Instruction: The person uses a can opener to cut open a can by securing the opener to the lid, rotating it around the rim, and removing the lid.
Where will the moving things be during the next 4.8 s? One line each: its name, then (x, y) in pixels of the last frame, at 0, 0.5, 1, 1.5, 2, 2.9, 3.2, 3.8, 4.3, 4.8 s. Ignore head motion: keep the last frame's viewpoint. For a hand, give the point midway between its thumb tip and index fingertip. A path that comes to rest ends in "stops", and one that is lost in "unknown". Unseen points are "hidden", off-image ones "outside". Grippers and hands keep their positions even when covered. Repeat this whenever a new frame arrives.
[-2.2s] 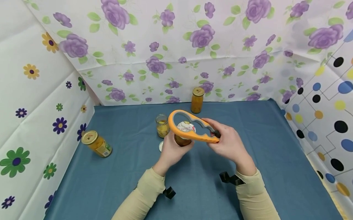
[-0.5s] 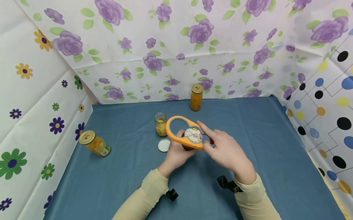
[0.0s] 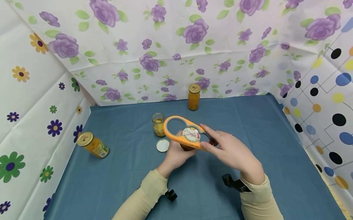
orange jar opener: (189, 133) (189, 133) (190, 133) (190, 133) (191, 134) (191, 139) (192, 140) (191, 142) (196, 130) (198, 125)
glass jar of dark brown food: (187, 144) (186, 143) (186, 143) (187, 143) (188, 144) (189, 149) (189, 149) (189, 151) (189, 148) (188, 144)
white printed jar lid: (191, 134) (190, 134) (190, 134) (191, 134) (191, 134) (191, 139) (192, 141) (191, 142) (196, 130) (198, 125)
left hand: (193, 139) (192, 139) (192, 139) (193, 139) (194, 140) (197, 146) (197, 148) (196, 151) (195, 146) (194, 142)
right hand: (197, 133) (199, 139) (199, 140) (200, 141) (201, 141) (204, 143) (204, 143) (204, 144) (207, 137) (210, 132)

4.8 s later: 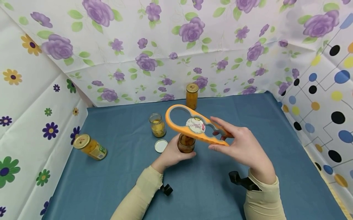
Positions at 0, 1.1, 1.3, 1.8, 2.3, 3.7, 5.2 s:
orange jar opener: (195, 126) (198, 122) (198, 122) (197, 123) (196, 123) (189, 129) (190, 138)
glass jar of dark brown food: (186, 145) (181, 124) (181, 123) (180, 121) (180, 121) (180, 125) (180, 125)
white printed jar lid: (195, 125) (198, 121) (198, 121) (197, 122) (196, 123) (190, 129) (192, 139)
left hand: (192, 142) (187, 122) (186, 121) (185, 121) (183, 120) (176, 122) (187, 131)
right hand: (207, 132) (210, 128) (209, 129) (208, 129) (208, 130) (202, 135) (200, 143)

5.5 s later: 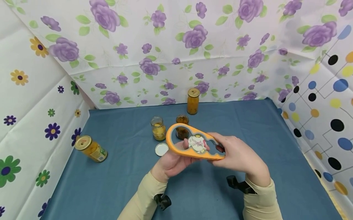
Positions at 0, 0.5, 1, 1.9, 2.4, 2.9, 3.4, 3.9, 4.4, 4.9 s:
orange jar opener: (194, 142) (195, 146) (192, 149) (195, 147) (201, 132) (200, 132) (207, 130) (210, 130) (208, 132) (207, 133)
white printed jar lid: (197, 144) (198, 148) (198, 151) (197, 149) (192, 149) (188, 148) (187, 148) (186, 148) stops
left hand: (193, 140) (194, 145) (195, 147) (197, 146) (195, 146) (190, 148) (188, 147) (187, 147) (187, 145) (154, 126)
right hand: (203, 147) (204, 146) (199, 146) (201, 142) (210, 131) (210, 131) (214, 132) (217, 132) (216, 133) (215, 135)

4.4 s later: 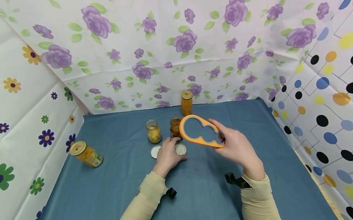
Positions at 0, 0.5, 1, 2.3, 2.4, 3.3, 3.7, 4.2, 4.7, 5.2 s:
orange jar opener: (201, 132) (200, 134) (202, 133) (200, 136) (200, 136) (199, 134) (180, 134) (172, 141) (170, 141) (166, 138)
labelled glass jar of yellow fruit: (89, 156) (89, 156) (89, 156) (89, 155) (88, 155) (129, 143) (166, 148) (175, 153) (174, 153) (170, 151)
gold metal jar lid: (78, 148) (78, 148) (78, 148) (78, 148) (78, 148) (122, 134) (167, 139) (177, 144) (176, 143) (171, 140)
left hand: (182, 146) (147, 128) (68, 142) (90, 147) (90, 147) (137, 139) (173, 145) (181, 151) (181, 149) (176, 147)
right hand: (209, 133) (208, 135) (209, 134) (207, 136) (207, 136) (205, 135) (189, 133) (182, 139) (175, 143) (174, 142)

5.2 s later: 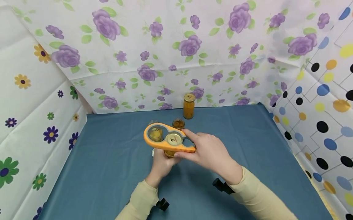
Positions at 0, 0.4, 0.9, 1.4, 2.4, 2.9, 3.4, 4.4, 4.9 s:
orange jar opener: (169, 138) (168, 138) (168, 144) (170, 146) (177, 144) (186, 136) (193, 133) (215, 126) (219, 127)
labelled glass jar of yellow fruit: (172, 151) (172, 150) (172, 153) (174, 155) (180, 157) (181, 160) (180, 155) (201, 137) (203, 128)
gold metal jar lid: (174, 139) (174, 138) (174, 143) (176, 145) (183, 144) (191, 138) (198, 135) (218, 128) (222, 129)
left hand: (178, 148) (178, 151) (179, 156) (181, 157) (184, 160) (186, 161) (185, 160) (204, 136) (203, 126)
right hand: (176, 142) (178, 142) (178, 144) (180, 146) (186, 146) (193, 141) (199, 138) (218, 132) (223, 132)

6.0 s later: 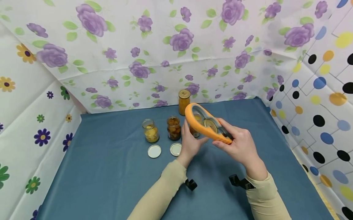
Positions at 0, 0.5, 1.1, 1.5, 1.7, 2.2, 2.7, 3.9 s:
orange jar opener: (207, 124) (190, 129) (179, 141) (181, 142) (184, 139) (201, 122) (205, 119) (200, 116)
gold metal jar lid: (211, 126) (194, 131) (184, 141) (185, 142) (186, 142) (194, 146) (201, 152) (200, 151)
left hand: (194, 124) (185, 130) (180, 133) (181, 135) (184, 135) (192, 139) (203, 150) (202, 150)
right hand: (211, 130) (197, 134) (186, 141) (187, 141) (192, 139) (206, 128) (210, 125) (205, 122)

